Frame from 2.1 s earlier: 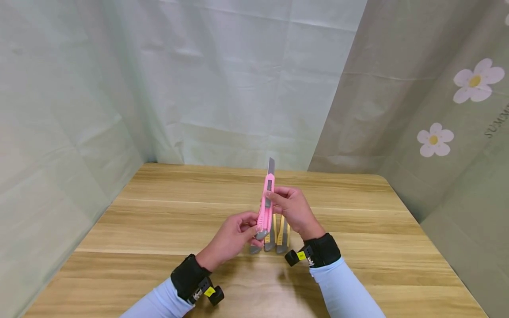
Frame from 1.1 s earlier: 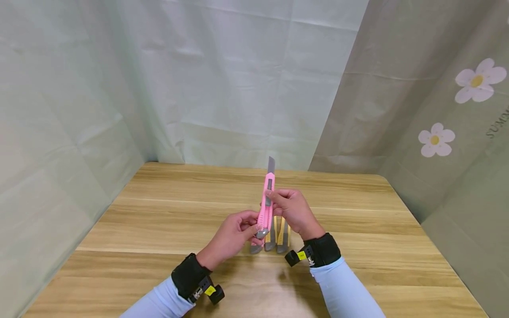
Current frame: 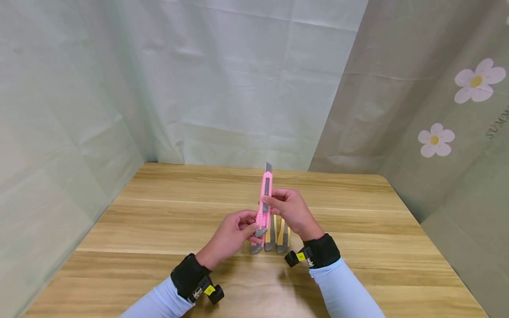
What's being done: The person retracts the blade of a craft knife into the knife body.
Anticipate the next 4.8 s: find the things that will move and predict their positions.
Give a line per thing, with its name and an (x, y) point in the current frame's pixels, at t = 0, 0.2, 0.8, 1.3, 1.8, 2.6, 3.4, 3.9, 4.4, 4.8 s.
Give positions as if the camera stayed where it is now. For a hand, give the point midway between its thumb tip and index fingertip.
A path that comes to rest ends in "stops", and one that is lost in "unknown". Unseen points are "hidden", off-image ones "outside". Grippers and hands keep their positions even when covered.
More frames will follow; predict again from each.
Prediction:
pink craft knife: (265, 204) (264, 203) (267, 205) (268, 205) (266, 203) (265, 203) (264, 202) (264, 201) (262, 203) (253, 215)
left hand: (253, 222) (253, 221) (256, 224) (257, 224) (255, 223) (254, 222) (253, 219) (253, 219) (252, 222) (242, 232)
right hand: (253, 197) (253, 197) (255, 203) (256, 205) (254, 207) (254, 207) (251, 210) (251, 209) (250, 213) (246, 201)

